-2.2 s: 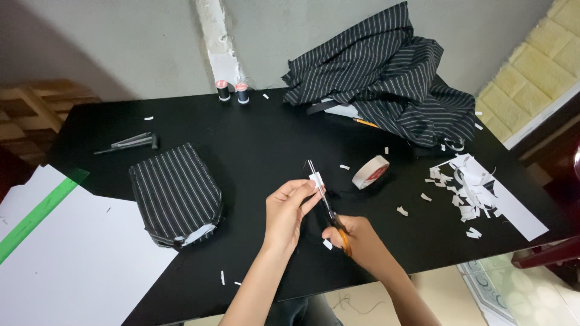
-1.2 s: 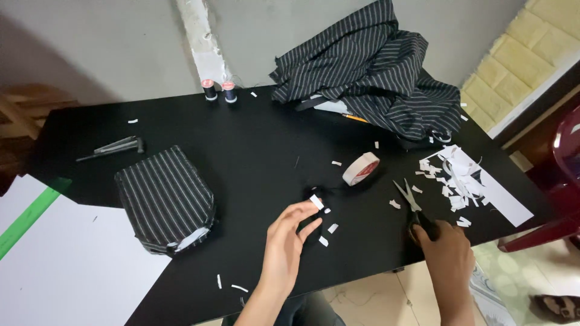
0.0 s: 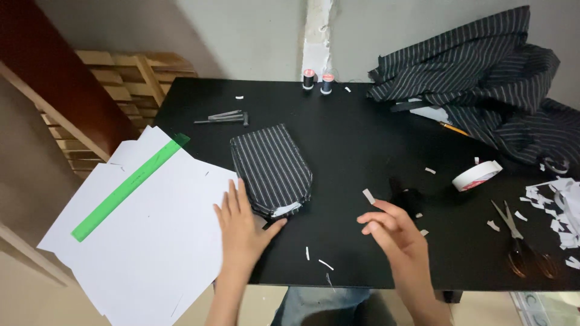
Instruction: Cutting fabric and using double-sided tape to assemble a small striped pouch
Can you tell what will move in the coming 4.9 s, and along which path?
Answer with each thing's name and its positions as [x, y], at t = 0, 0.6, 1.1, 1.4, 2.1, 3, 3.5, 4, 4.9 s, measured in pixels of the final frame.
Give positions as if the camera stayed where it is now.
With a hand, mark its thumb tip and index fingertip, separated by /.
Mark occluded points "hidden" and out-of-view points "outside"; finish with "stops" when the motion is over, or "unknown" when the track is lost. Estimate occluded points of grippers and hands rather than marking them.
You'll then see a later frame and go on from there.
small striped fabric pouch: [272, 172] [280, 149] [370, 142] [348, 182] [353, 191] [354, 188] [361, 192] stops
small piece of white tape: [369, 196] [404, 190] [493, 205] [402, 183] [397, 227] [405, 204] [420, 180] [428, 186] [417, 175]
left hand: [285, 221]/[240, 181] [249, 126]/[257, 107] [394, 103]/[386, 117] [336, 208]/[347, 192] [342, 233]/[355, 204] [362, 230]/[363, 203] [371, 233]/[378, 208] [370, 232]/[376, 207] [374, 210]/[381, 203]
right hand: [372, 225]/[369, 204] [405, 221]/[404, 199] [502, 233]/[491, 215] [368, 242]/[398, 192] [396, 252]/[396, 238] [380, 235]/[413, 214] [389, 233]/[420, 190] [405, 224]/[430, 195] [397, 223]/[418, 182]

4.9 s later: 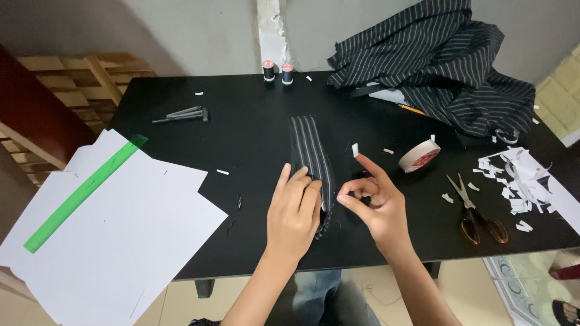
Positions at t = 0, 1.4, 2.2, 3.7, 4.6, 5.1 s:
small striped fabric pouch: [311, 172] [330, 179] [305, 176] [306, 181] [264, 156] [284, 168]
small piece of white tape: [355, 149] [381, 109] [355, 169] [374, 151] [434, 197] [432, 143]
left hand: [315, 186]/[320, 179] [343, 218]/[343, 144] [340, 194]/[328, 181] [342, 207]/[330, 186] [243, 175]/[231, 144] [281, 185]/[272, 153]
right hand: [340, 198]/[358, 157] [357, 159]/[387, 116] [362, 182]/[359, 178] [367, 193]/[380, 160] [440, 199]/[438, 202] [429, 143]/[434, 149]

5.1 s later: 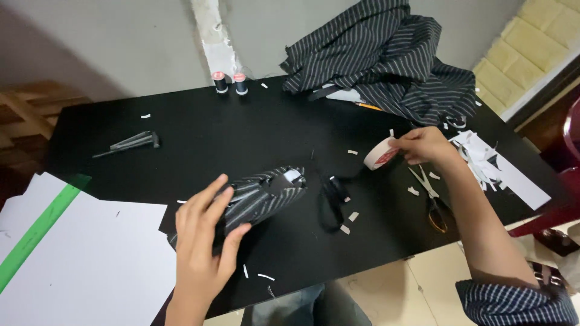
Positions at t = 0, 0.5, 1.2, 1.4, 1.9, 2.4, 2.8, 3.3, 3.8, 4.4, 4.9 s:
small striped fabric pouch: [246, 203] [259, 200] [254, 199] [247, 207] [247, 234] [226, 208] [220, 186] [236, 191] [207, 225] stops
roll of double-sided tape: [382, 153] [384, 150] [346, 170] stops
black fabric strip: [330, 206] [330, 206] [330, 206] [330, 206] [330, 206] [330, 206] [330, 206] [341, 142] [277, 172] [236, 226] [263, 251]
left hand: [245, 225]/[229, 191] [265, 220]/[254, 189] [212, 207]/[229, 178] [247, 219]/[218, 187] [248, 250]/[236, 194] [180, 241]/[172, 199] [171, 210]/[169, 177] [203, 234]/[182, 205] [251, 168]/[259, 180] [222, 263]/[224, 274] [265, 241]/[274, 242]
right hand: [388, 142]/[395, 146] [389, 138]/[401, 149] [349, 183]/[339, 178] [341, 181]/[331, 173] [267, 244]/[255, 201] [374, 164]/[363, 150] [343, 186]/[339, 174] [357, 113]/[355, 107] [280, 188]/[231, 123] [300, 169]/[301, 173] [303, 256]/[267, 192]

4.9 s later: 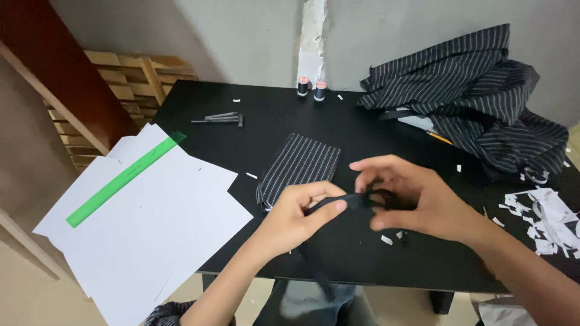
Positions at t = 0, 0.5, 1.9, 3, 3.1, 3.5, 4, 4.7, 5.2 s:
black fabric strip: [353, 201] [360, 211] [329, 213] [269, 187] [268, 186] [267, 190] [334, 206] [307, 228] [489, 172]
left hand: [344, 205]/[349, 209] [353, 205]/[356, 207] [327, 203]/[330, 174] [218, 141]/[211, 132] [216, 144]/[209, 133] [214, 146]/[204, 136] [242, 230]/[232, 243] [298, 230]/[291, 235] [250, 205]/[285, 180]
right hand: [371, 228]/[354, 169] [364, 221]/[346, 182] [338, 207]/[336, 210] [340, 225]/[338, 234] [339, 225]/[336, 233] [342, 227]/[340, 237] [448, 168]/[442, 177] [314, 236]/[321, 254] [525, 163]/[502, 184]

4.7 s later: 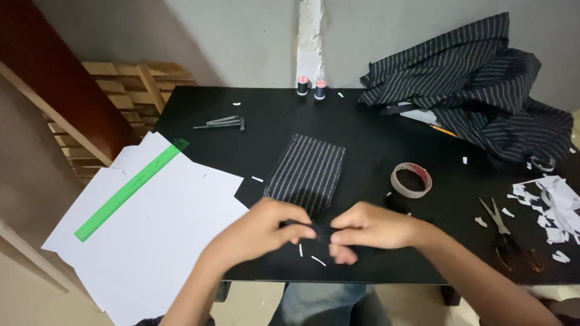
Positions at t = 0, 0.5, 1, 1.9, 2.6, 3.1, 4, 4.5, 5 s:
small striped fabric pouch: [304, 178] [304, 178] [325, 178] [314, 146] [324, 156] [313, 160] [331, 169] [335, 184] [343, 192]
black fabric strip: [323, 233] [507, 168] [497, 173] [420, 30] [369, 99] [351, 162] [365, 191] [369, 185] [370, 191]
left hand: [315, 236]/[308, 241] [260, 211]/[294, 184] [298, 205]/[307, 192] [313, 177]/[279, 144] [316, 186]/[288, 150] [308, 184]/[308, 167] [331, 201]/[336, 182] [347, 207]/[336, 174] [348, 193]/[358, 170]
right hand: [330, 241]/[338, 258] [542, 157]/[518, 179] [523, 160]/[508, 183] [436, 22]/[440, 50] [385, 80]/[406, 85] [336, 146]/[333, 148] [346, 179]/[335, 183] [350, 191]/[352, 174] [355, 191]/[340, 150]

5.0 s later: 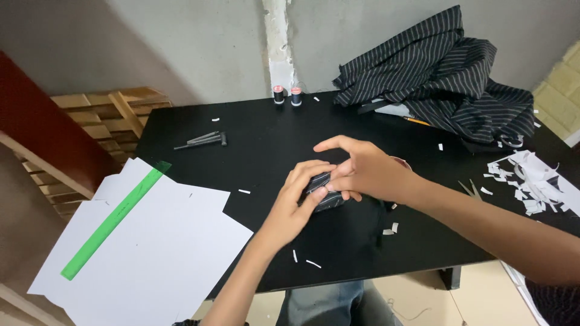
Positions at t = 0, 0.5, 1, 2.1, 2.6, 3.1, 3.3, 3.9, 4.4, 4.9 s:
small striped fabric pouch: [324, 190] [328, 195] [320, 190] [308, 188] [306, 187] [307, 187] [319, 186] [313, 198] stops
black fabric strip: [349, 186] [336, 185] [332, 172] [312, 173] [313, 169] [313, 163] [330, 165] [302, 166] [304, 158] [310, 162]
left hand: [326, 190]/[334, 168] [331, 190]/[334, 174] [327, 188]/[325, 173] [308, 169]/[308, 169] [312, 174]/[305, 180] [314, 186]/[302, 186] [302, 193]/[298, 194] [278, 190]/[293, 191] [282, 187]/[300, 187] [286, 186]/[304, 182]
right hand: [334, 188]/[316, 151] [340, 187]/[321, 146] [338, 180]/[320, 131] [317, 173]/[314, 165] [319, 171]/[310, 150] [314, 165]/[306, 147] [348, 145]/[331, 145] [329, 170]/[310, 150] [331, 163]/[323, 159] [329, 148]/[324, 151]

